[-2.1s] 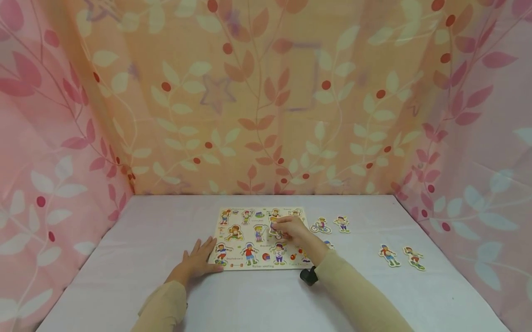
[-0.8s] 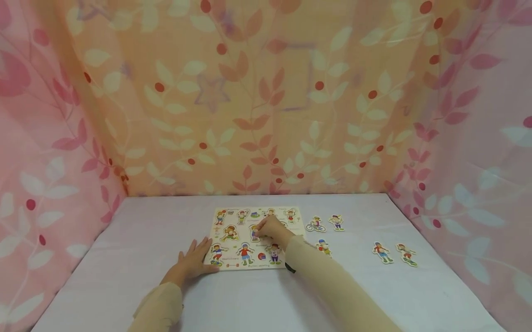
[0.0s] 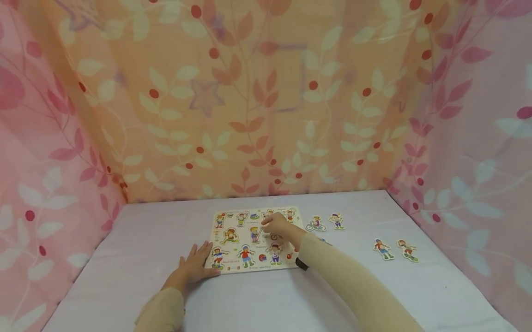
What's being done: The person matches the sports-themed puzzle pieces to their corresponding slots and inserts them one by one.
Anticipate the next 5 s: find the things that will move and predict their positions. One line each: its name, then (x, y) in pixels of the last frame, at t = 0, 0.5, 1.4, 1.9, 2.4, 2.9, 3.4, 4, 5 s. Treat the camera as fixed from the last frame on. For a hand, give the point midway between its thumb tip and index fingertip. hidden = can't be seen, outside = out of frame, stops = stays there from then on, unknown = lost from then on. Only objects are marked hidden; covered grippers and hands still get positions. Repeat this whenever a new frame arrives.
cyclist puzzle piece: (315, 224) (315, 224) (316, 224) (315, 224) (315, 224) (305, 224) (285, 229) (281, 232) (280, 230)
right hand: (262, 229) (302, 210) (314, 223) (314, 225) (315, 225) (302, 225) (287, 229) (278, 234) (309, 217)

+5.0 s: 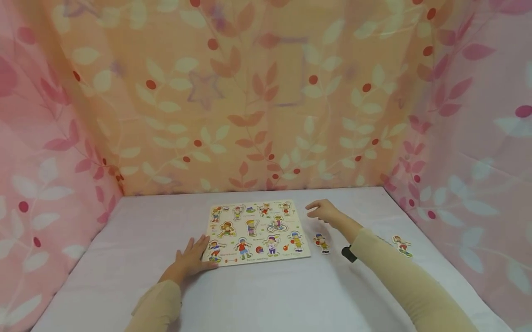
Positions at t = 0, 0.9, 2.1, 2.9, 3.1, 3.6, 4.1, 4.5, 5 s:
skateboarder puzzle piece: (402, 246) (402, 246) (402, 246) (398, 242) (388, 234) (352, 224) (314, 224) (296, 224) (272, 226)
right hand: (306, 213) (369, 213) (402, 243) (398, 239) (388, 232) (352, 223) (315, 223) (295, 223) (272, 221)

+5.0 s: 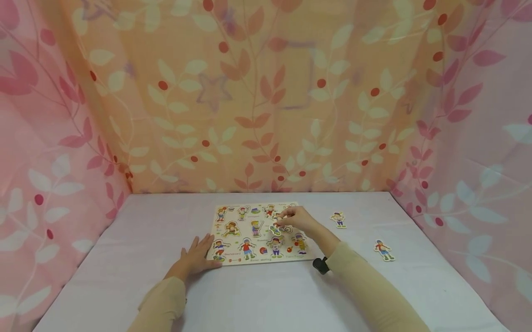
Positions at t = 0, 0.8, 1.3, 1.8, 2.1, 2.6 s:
skateboarder puzzle piece: (277, 227) (253, 234) (235, 241) (222, 249) stops
right hand: (277, 222) (254, 232) (236, 240) (221, 246) (218, 249) unknown

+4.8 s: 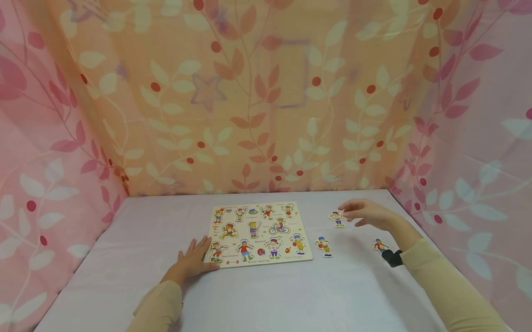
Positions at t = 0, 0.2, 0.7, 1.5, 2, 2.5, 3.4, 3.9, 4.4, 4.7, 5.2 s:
red-shirted roller skater puzzle piece: (382, 247) (382, 247) (382, 247) (382, 249) (381, 247) (362, 234) (329, 228) (314, 230) (298, 232) (290, 234) (275, 236)
right hand: (341, 214) (350, 219) (369, 234) (381, 250) (378, 249) (359, 234) (325, 229) (310, 231) (295, 232) (287, 233) (271, 237)

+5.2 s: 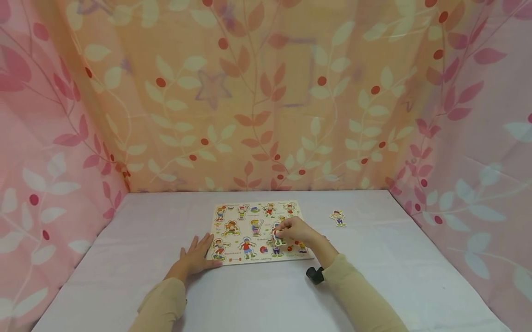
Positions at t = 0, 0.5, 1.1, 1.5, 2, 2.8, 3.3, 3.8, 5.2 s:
red-shirted roller skater puzzle piece: (278, 234) (263, 241) (249, 247) stops
purple-capped child puzzle piece: (338, 219) (338, 219) (338, 219) (338, 219) (338, 219) (338, 219) (338, 219) (339, 218) (323, 224)
right hand: (274, 235) (258, 240) (246, 248) (243, 250) (250, 246) (313, 221) (335, 211) (339, 220) (322, 227)

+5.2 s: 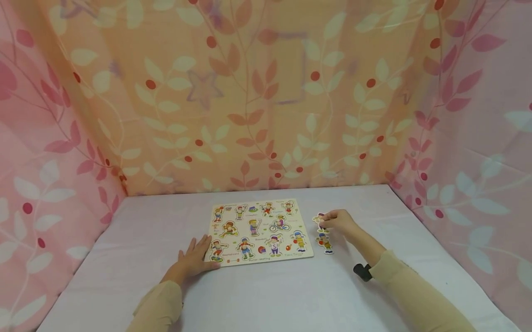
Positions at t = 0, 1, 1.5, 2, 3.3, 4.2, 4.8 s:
purple-capped child puzzle piece: (321, 222) (297, 234) (285, 239) (276, 246) stops
right hand: (321, 225) (296, 237) (284, 241) (275, 247) (317, 239) (324, 246) (324, 246)

